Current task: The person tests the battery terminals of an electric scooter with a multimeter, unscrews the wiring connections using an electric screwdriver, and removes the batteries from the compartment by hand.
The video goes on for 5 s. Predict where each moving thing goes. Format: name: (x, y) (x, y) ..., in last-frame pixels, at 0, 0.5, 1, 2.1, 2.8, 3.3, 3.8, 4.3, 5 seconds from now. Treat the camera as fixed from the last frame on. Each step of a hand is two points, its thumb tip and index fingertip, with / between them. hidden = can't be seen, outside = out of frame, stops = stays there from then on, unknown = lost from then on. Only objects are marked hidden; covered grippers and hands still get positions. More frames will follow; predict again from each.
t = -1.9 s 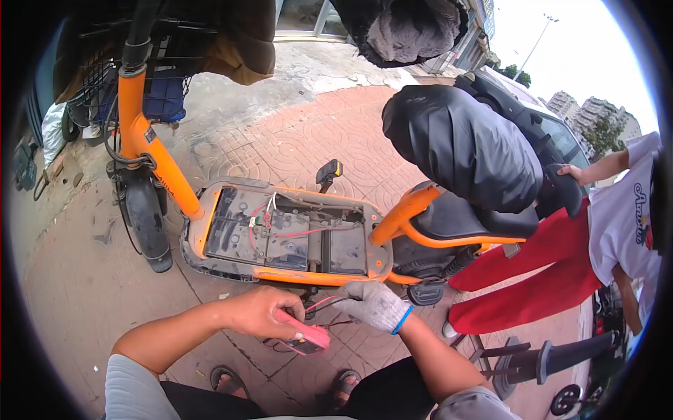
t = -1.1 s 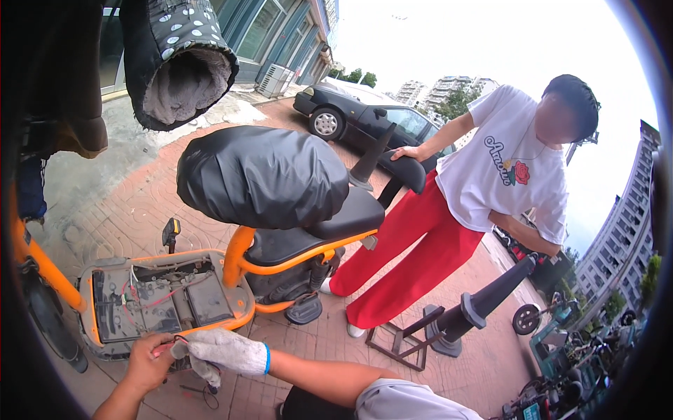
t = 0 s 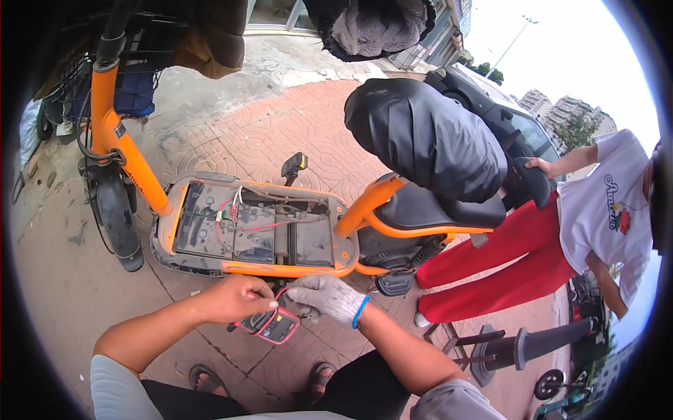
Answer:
red multimeter with test leads: (269, 323) (267, 276) (253, 323) (271, 339) (277, 280) (293, 269) (270, 273) (274, 346) (268, 394)
left hand: (273, 308)/(270, 306) (244, 248)/(257, 250) (258, 311)/(261, 307) (278, 325)/(279, 304) (266, 271)/(264, 259) (287, 290)/(277, 245) (265, 273)/(260, 255) (280, 344)/(269, 336) (264, 394)/(262, 395)
right hand: (290, 292)/(289, 300) (264, 321)/(255, 328) (286, 292)/(284, 299) (296, 307)/(289, 298) (305, 279)/(312, 267) (299, 276)/(291, 265) (291, 275)/(283, 261) (214, 198)/(212, 192) (194, 277)/(191, 271)

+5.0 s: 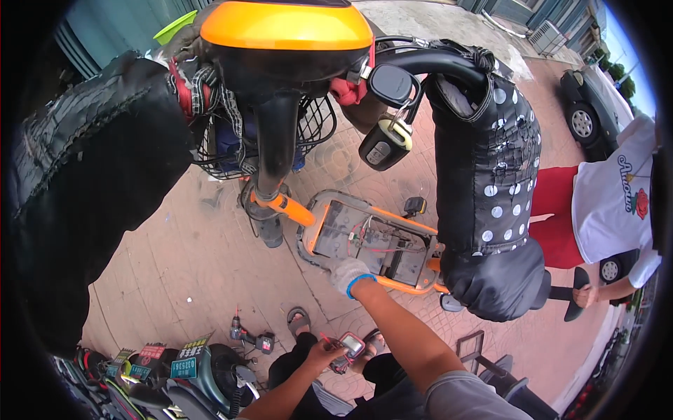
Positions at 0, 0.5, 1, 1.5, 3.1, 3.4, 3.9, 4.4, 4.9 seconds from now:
red multimeter with test leads: (347, 349) (340, 383) outside outside outside outside outside outside outside
left hand: (345, 349)/(343, 347) (288, 390)/(284, 380) (305, 395)/(295, 385) outside outside outside outside outside outside
right hand: (333, 277)/(330, 267) (447, 376)/(448, 373) (504, 349)/(500, 336) (503, 365)/(497, 367) (468, 404)/(466, 398) (487, 373)/(484, 374) (475, 367)/(475, 357) (468, 381)/(469, 382) (451, 364)/(456, 349)

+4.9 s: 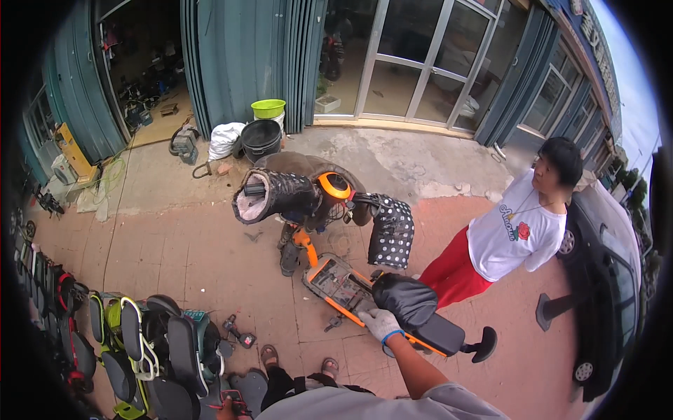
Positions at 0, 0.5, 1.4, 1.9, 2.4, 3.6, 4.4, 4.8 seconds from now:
red multimeter with test leads: (234, 402) hidden hidden hidden hidden hidden (203, 371) (184, 347)
left hand: (231, 393)/(232, 393) (255, 357)/(256, 356) (271, 349)/(271, 348) (275, 345)/(274, 343) (281, 338)/(280, 336) (263, 355)/(261, 352) (207, 370)/(206, 370) (188, 349)/(188, 350)
right hand: (361, 317)/(367, 320) (380, 334)/(378, 322) (512, 336)/(568, 307) (514, 329)/(559, 307) (515, 331)/(582, 333) (487, 325)/(488, 323) (296, 344)/(297, 337) (282, 332)/(285, 327)

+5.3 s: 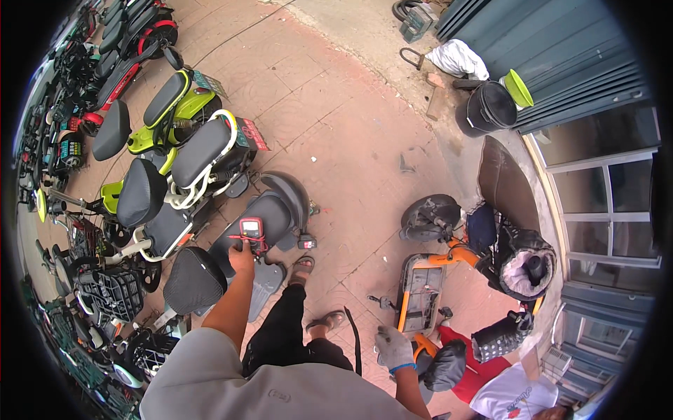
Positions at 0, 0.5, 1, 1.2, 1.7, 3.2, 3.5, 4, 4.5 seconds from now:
left hand: (248, 238)/(239, 244) (236, 251)/(225, 247) (443, 297)/(458, 287) (516, 270)/(533, 264) (515, 243)/(518, 232) (518, 249)/(516, 243) (522, 254)/(519, 247) (526, 263)/(526, 257) (526, 264)/(526, 258)
right hand: (379, 337)/(382, 331) (375, 341)/(378, 344) (393, 356)/(393, 354) (420, 371)/(421, 370) (430, 372)/(430, 373) (430, 370)/(433, 373) (427, 371)/(430, 375) (367, 374)/(367, 376) (398, 362)/(389, 365)

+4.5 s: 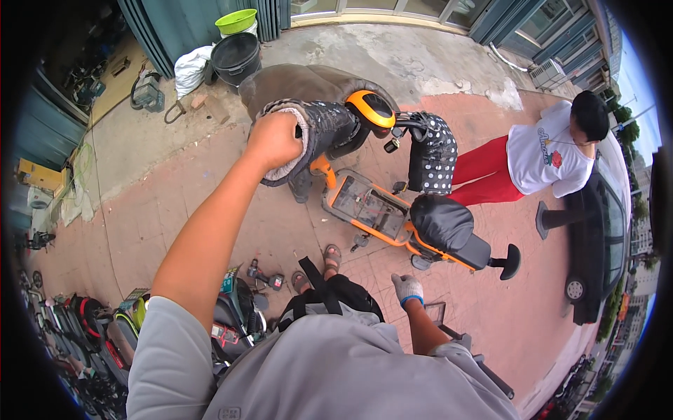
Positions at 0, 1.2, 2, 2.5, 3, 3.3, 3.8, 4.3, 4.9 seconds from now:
red and black cordless electric screwdriver: (265, 277) (265, 277) (265, 277) (265, 277) (256, 270) (253, 270) (275, 240) (372, 225) (399, 218)
left hand: (291, 138)/(290, 132) (323, 305)/(315, 297) (335, 321)/(337, 324) (265, 282)/(264, 287) (268, 276)/(267, 279) (266, 273)/(265, 276) (272, 248)/(267, 246) (360, 239)/(357, 230) (360, 198)/(360, 191)
right hand: (395, 275)/(399, 281) (445, 212)/(449, 207) (455, 197)/(456, 191) (463, 200)/(461, 190) (455, 190)/(458, 193) (452, 183)/(455, 188) (401, 221)/(404, 215) (355, 227)/(364, 222) (393, 220)/(391, 217)

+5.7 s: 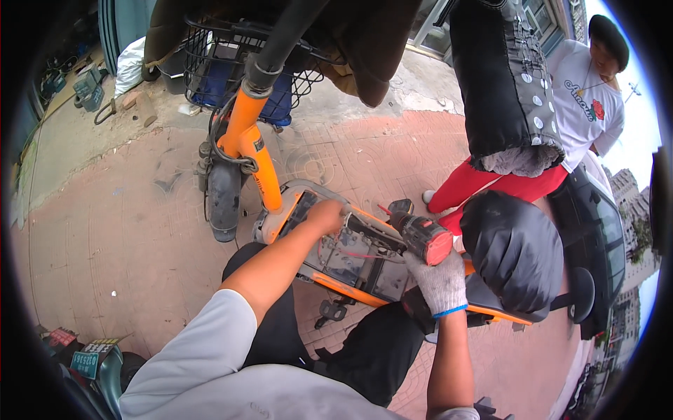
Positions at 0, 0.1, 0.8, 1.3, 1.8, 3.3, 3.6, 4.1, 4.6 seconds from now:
red and black cordless electric screwdriver: (423, 247) (418, 246) (384, 230) (385, 230) (377, 220) (375, 213) (374, 217) (382, 225) (390, 238)
left hand: (339, 221)/(341, 214) (341, 221)/(344, 216) (350, 225)/(349, 220) (346, 225)/(347, 220) (353, 230)/(358, 224) (348, 229)/(355, 227) (345, 233)/(349, 230) stops
right hand: (406, 256)/(418, 236) (403, 254)/(415, 234) (374, 240)/(385, 236) (376, 242)/(386, 238) (378, 235)/(380, 225) (376, 236)/(380, 225) (374, 237)/(377, 231) (375, 247)/(382, 233) (383, 257)/(391, 246)

